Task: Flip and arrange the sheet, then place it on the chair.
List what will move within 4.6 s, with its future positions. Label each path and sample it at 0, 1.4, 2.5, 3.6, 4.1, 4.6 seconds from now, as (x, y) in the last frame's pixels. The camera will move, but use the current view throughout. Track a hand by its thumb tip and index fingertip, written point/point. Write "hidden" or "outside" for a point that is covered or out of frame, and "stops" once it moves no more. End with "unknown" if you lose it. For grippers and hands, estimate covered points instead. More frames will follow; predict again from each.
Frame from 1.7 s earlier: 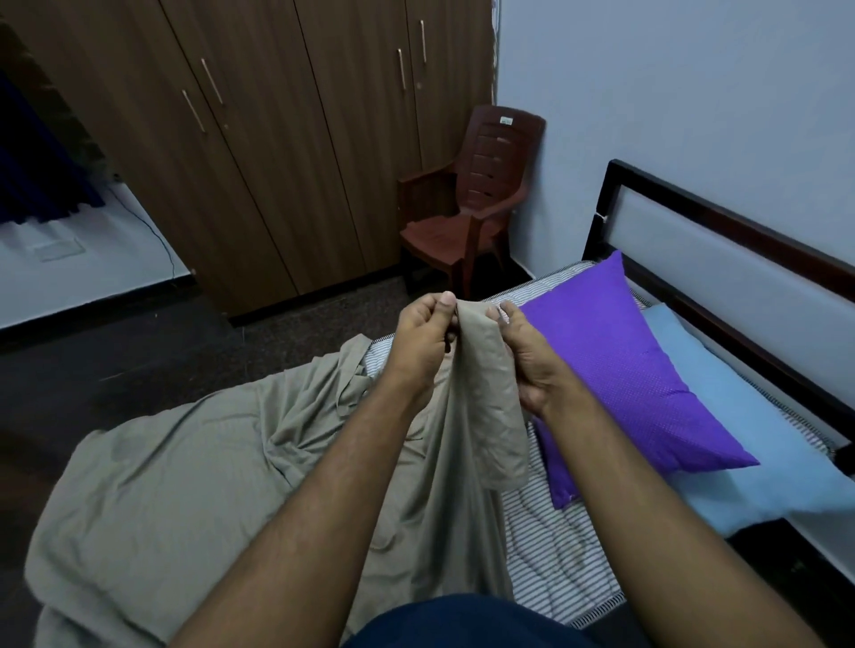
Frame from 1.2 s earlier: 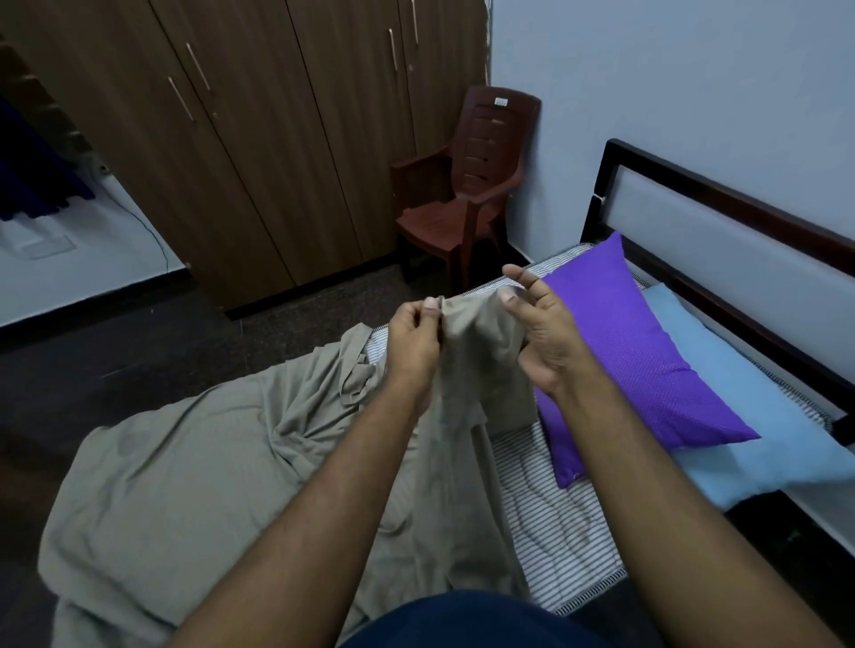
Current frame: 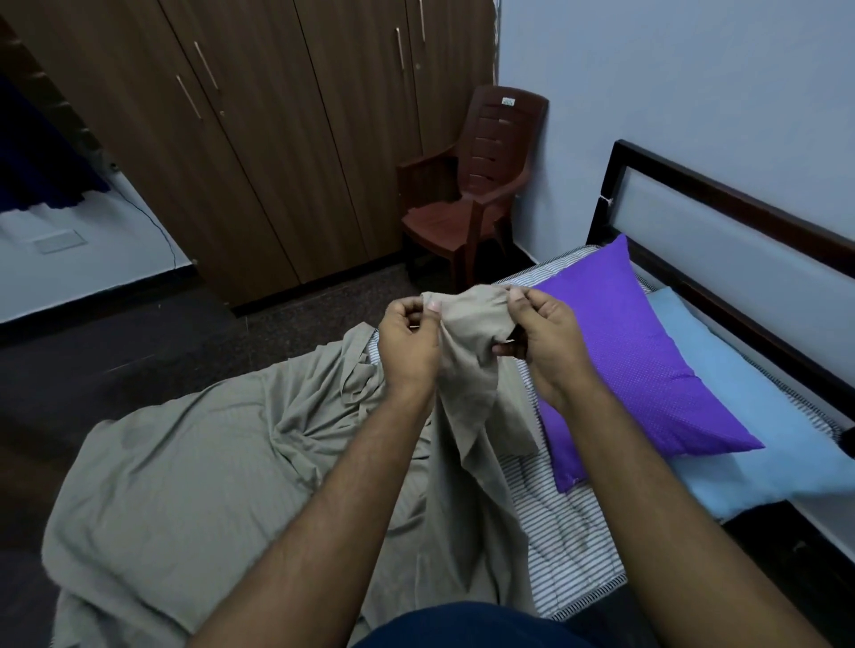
grey-beige bed sheet: (294, 461) (295, 472) (183, 537) (183, 520) (199, 522) (197, 522)
left hand: (435, 301)/(431, 305) (417, 360)/(431, 354) (273, 346)/(267, 333) (256, 345)/(270, 336) (308, 380)/(306, 366) (290, 361)/(302, 356)
right hand: (510, 293)/(493, 294) (477, 277)/(470, 291) (323, 341)/(291, 335) (304, 354)/(300, 327) (288, 306)/(302, 325) (303, 298)/(303, 308)

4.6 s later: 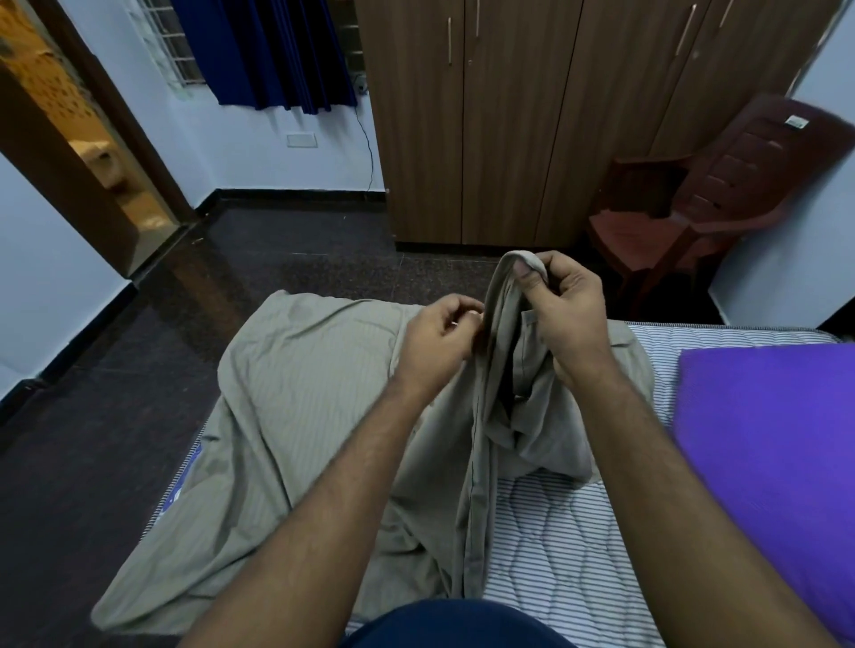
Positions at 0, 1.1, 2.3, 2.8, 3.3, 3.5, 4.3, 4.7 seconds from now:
grey-beige bed sheet: (354, 408) (349, 415) (399, 431) (409, 436) (386, 434) (379, 435) (391, 429) (398, 404)
left hand: (472, 313)/(484, 314) (472, 332)/(475, 325) (377, 341)/(383, 346) (449, 290)/(459, 285) (381, 353)/(391, 349) (409, 298)/(407, 302) (432, 302)/(440, 293) (366, 348)/(379, 347)
right hand: (518, 262)/(512, 271) (511, 276)/(501, 273) (582, 265)/(576, 256) (466, 317)/(459, 284) (524, 259)/(514, 246) (477, 309)/(458, 253) (449, 321)/(431, 293) (539, 243)/(523, 236)

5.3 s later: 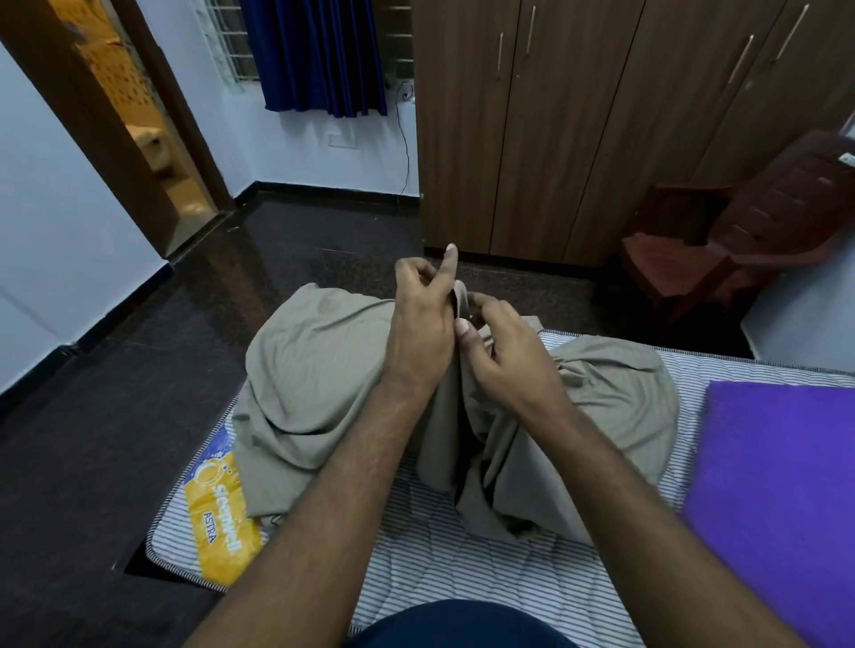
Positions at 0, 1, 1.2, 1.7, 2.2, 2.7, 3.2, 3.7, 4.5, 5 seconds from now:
grey-beige bed sheet: (441, 414) (442, 407) (451, 405) (458, 399) (466, 411) (467, 419) (468, 409) (474, 421) (475, 428) (473, 437)
left hand: (446, 285)/(448, 243) (447, 321)/(456, 318) (463, 322)/(468, 313) (359, 360)/(370, 333) (409, 339)/(433, 327) (437, 302)/(446, 294) (408, 329)/(419, 311) (432, 311)/(429, 337) (475, 343)/(472, 362) (537, 341)/(536, 350)
right hand: (462, 322)/(462, 294) (497, 340)/(480, 281) (513, 323)/(488, 308) (583, 291)/(562, 263) (567, 307)/(543, 300) (513, 377)/(507, 345) (566, 275)/(556, 272) (520, 353)/(556, 365) (552, 293)/(542, 324) (545, 288)/(538, 310)

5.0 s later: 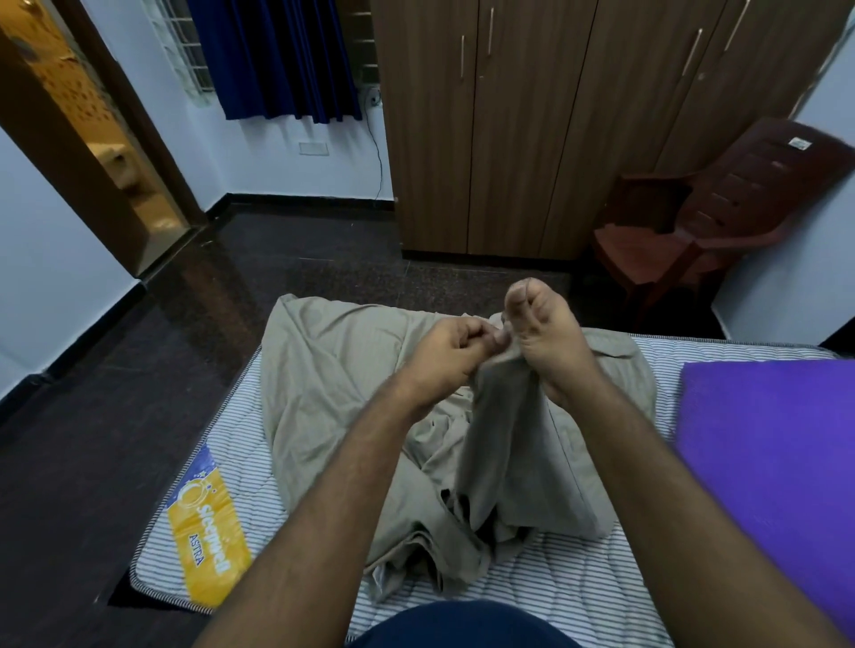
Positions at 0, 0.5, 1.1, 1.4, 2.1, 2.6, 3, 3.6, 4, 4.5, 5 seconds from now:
grey-beige bed sheet: (448, 434) (446, 427) (436, 428) (428, 413) (412, 421) (410, 418) (412, 429) (405, 435) (413, 430) (411, 431) (417, 427)
left hand: (505, 335)/(505, 344) (443, 239)/(455, 257) (493, 346)/(491, 347) (461, 240)/(470, 265) (472, 272)/(499, 265) (440, 264)/(447, 288) (524, 326)/(516, 311) (531, 304)/(480, 247) (464, 242)/(470, 264) (535, 331)/(518, 282) (523, 284)/(503, 251)
right hand: (507, 283)/(504, 305) (465, 375)/(470, 368) (485, 326)/(494, 339) (519, 357)/(520, 366) (494, 331)/(500, 331) (535, 284)/(522, 294) (497, 274)/(499, 279) (512, 276)/(512, 307) (487, 312)/(490, 321) (498, 279)/(502, 297) (535, 312)/(522, 317)

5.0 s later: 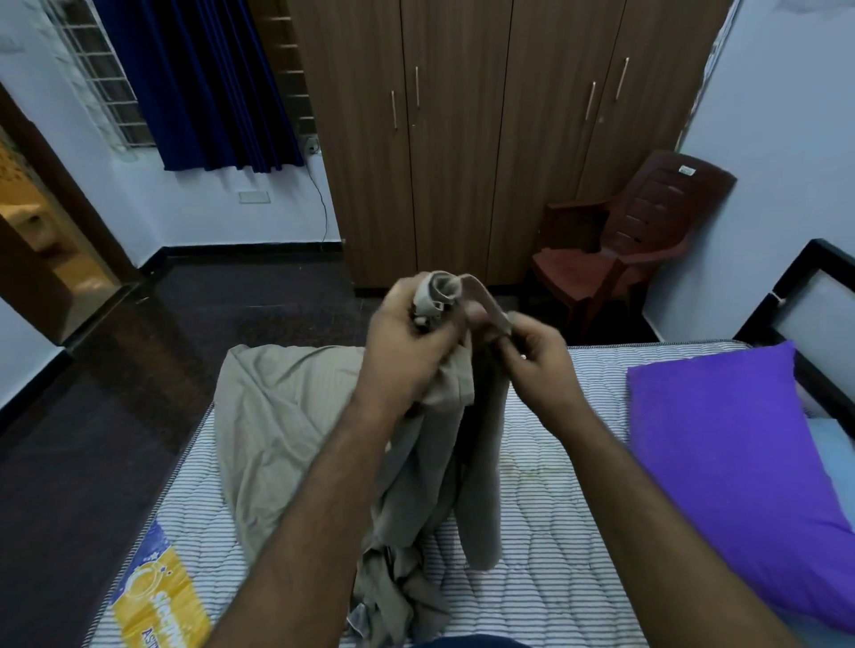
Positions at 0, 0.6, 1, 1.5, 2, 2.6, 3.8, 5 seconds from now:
grey-beige bed sheet: (394, 461) (413, 456) (367, 432) (370, 421) (377, 422) (369, 427) (358, 425) (378, 428)
left hand: (477, 313)/(456, 285) (459, 289)/(458, 296) (538, 370)/(520, 297) (455, 268)/(445, 279) (476, 306)/(418, 242) (487, 316)/(499, 308) (463, 295)/(479, 287) (483, 293)/(497, 311)
right hand: (490, 337)/(479, 343) (494, 359)/(497, 374) (513, 291)/(511, 323) (519, 362)/(521, 381) (559, 312)/(539, 316) (528, 350)/(503, 339) (515, 338)/(529, 324) (555, 285)/(553, 294)

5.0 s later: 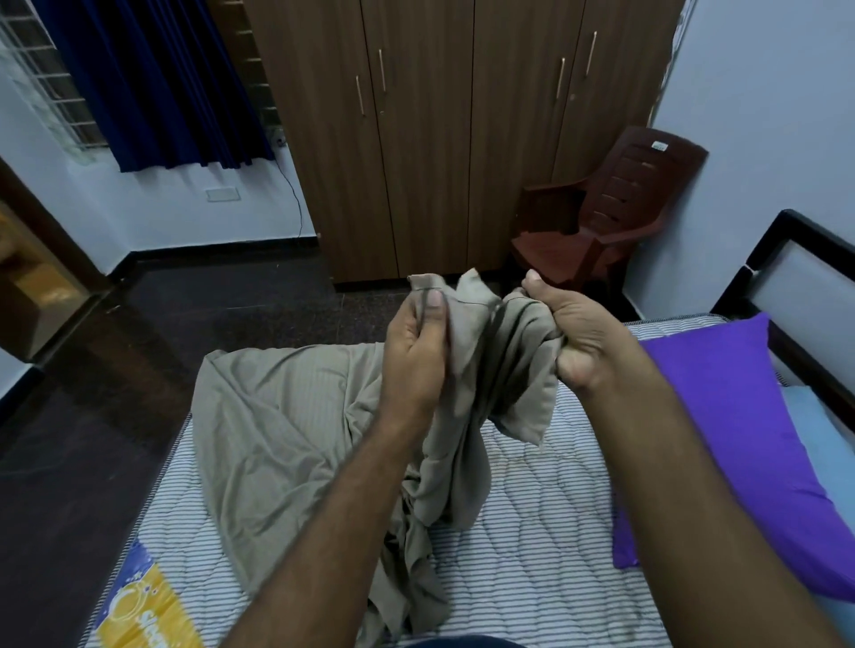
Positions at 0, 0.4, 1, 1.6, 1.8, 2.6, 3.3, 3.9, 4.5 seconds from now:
grey-beige bed sheet: (341, 441) (336, 455) (330, 447) (331, 456) (328, 456) (331, 464) (328, 468) (323, 465) (332, 472)
left hand: (442, 292)/(459, 310) (485, 321)/(479, 313) (430, 303)/(418, 284) (448, 320)/(409, 297) (448, 322)/(424, 308) (456, 317)/(465, 316) (455, 310)/(460, 312) (459, 317)/(461, 316) (478, 333)/(475, 335)
right hand: (520, 277)/(518, 287) (483, 296)/(491, 287) (593, 242)/(598, 245) (475, 336)/(464, 312) (465, 342)/(459, 335) (467, 304)/(478, 313) (467, 305)/(478, 313) (468, 310)/(463, 315) (479, 306)/(477, 313)

